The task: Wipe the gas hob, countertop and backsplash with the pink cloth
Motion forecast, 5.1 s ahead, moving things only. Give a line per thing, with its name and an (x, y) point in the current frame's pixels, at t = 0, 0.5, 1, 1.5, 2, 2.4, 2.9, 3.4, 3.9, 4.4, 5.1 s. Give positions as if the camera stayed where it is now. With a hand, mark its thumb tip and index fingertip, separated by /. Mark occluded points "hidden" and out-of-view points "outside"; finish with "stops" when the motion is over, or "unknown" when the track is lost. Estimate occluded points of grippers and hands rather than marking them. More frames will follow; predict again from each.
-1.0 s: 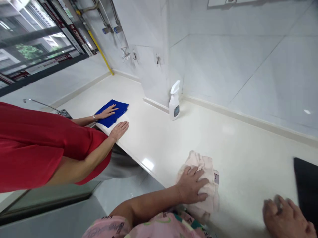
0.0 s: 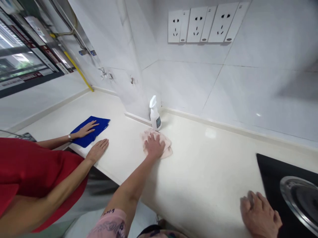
pink cloth: (157, 143) (164, 178) (134, 160) (135, 175) (179, 193) (214, 200) (207, 197) (181, 170) (241, 153) (245, 220) (222, 167)
left hand: (163, 142)/(158, 136) (168, 180)/(167, 167) (139, 159)/(135, 152) (140, 176)/(136, 168) (188, 199)/(184, 182) (203, 192)/(203, 178) (156, 171)/(151, 162) stops
right hand: (244, 198)/(249, 192) (246, 198)/(249, 192) (247, 200)/(250, 192) (247, 199)/(250, 192) (248, 199)/(249, 192) (249, 200)/(247, 191) (214, 199)/(211, 185) (172, 175)/(171, 161) (236, 153)/(239, 147) (240, 224)/(243, 211) (214, 165)/(218, 157)

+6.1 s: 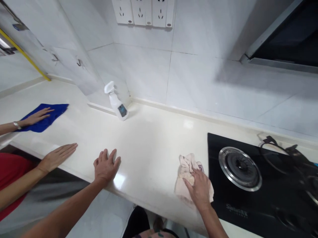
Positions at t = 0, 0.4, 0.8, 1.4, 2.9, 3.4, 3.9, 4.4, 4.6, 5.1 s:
pink cloth: (193, 180) (211, 182) (207, 161) (209, 143) (205, 183) (205, 183) (205, 183) (205, 175) (208, 152) (211, 156)
right hand: (185, 178)/(188, 174) (204, 180)/(212, 173) (200, 156)/(207, 151) (204, 138)/(210, 135) unknown

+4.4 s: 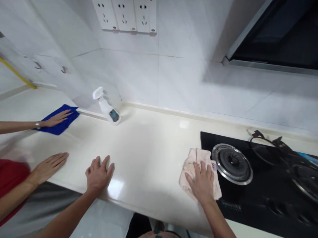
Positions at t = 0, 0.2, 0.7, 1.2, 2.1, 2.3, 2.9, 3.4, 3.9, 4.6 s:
pink cloth: (200, 174) (202, 151) (205, 155) (255, 202) (183, 205) (221, 231) (214, 223) (175, 184) (156, 187) (131, 179)
right hand: (187, 173)/(195, 163) (194, 149)/(201, 143) (199, 153)/(204, 149) (244, 192)/(252, 187) (176, 224)/(176, 207) outside/(218, 229) (204, 228)/(211, 217) (164, 186)/(167, 176) (149, 194)/(147, 183) (121, 190)/(122, 176)

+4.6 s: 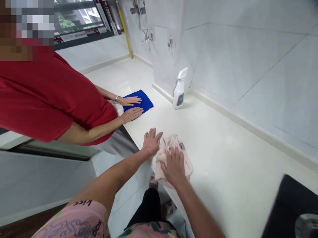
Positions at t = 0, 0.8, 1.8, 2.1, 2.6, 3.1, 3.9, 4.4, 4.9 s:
pink cloth: (172, 160) (192, 200) (192, 197) (167, 161) (146, 147) (164, 173) (200, 218) (147, 143) (137, 135)
left hand: (160, 139)/(161, 133) (160, 139)/(161, 132) (201, 224)/(207, 204) (174, 170)/(176, 155) (151, 153)/(152, 143) (163, 190)/(174, 181) (196, 236)/outside (137, 151)/(150, 142) (135, 145)/(143, 134)
right hand: (162, 162)/(166, 152) (225, 215)/(228, 205) (260, 233)/(273, 230) stops

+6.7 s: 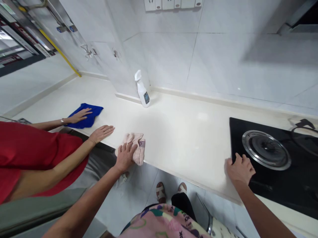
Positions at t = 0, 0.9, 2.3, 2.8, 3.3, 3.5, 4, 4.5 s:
pink cloth: (132, 148) (193, 172) (214, 175) (212, 172) (253, 194) outside (284, 207) outside
left hand: (132, 160)/(136, 146) (197, 187)/(205, 173) (222, 202)/(227, 179) (188, 156)/(189, 149) (187, 149)/(183, 143) stops
right hand: (231, 159)/(236, 154) (231, 159)/(236, 154) (242, 163)/(235, 158) (196, 187)/(199, 167) (250, 208)/(243, 195) outside/(309, 218) (272, 218)/(264, 197) outside

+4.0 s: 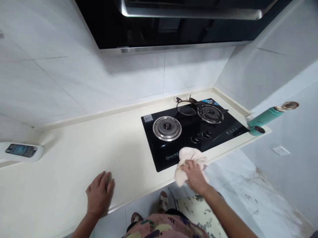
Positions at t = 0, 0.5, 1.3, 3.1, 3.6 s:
pink cloth: (191, 165) (217, 151) (187, 146) hidden hidden
left hand: (110, 180)/(110, 174) (109, 180)/(110, 174) (109, 181)/(109, 174) (118, 187)/(115, 179) (118, 187)/(115, 179)
right hand: (189, 179)/(181, 167) (216, 148)/(217, 141) (179, 148)/(179, 142) unknown

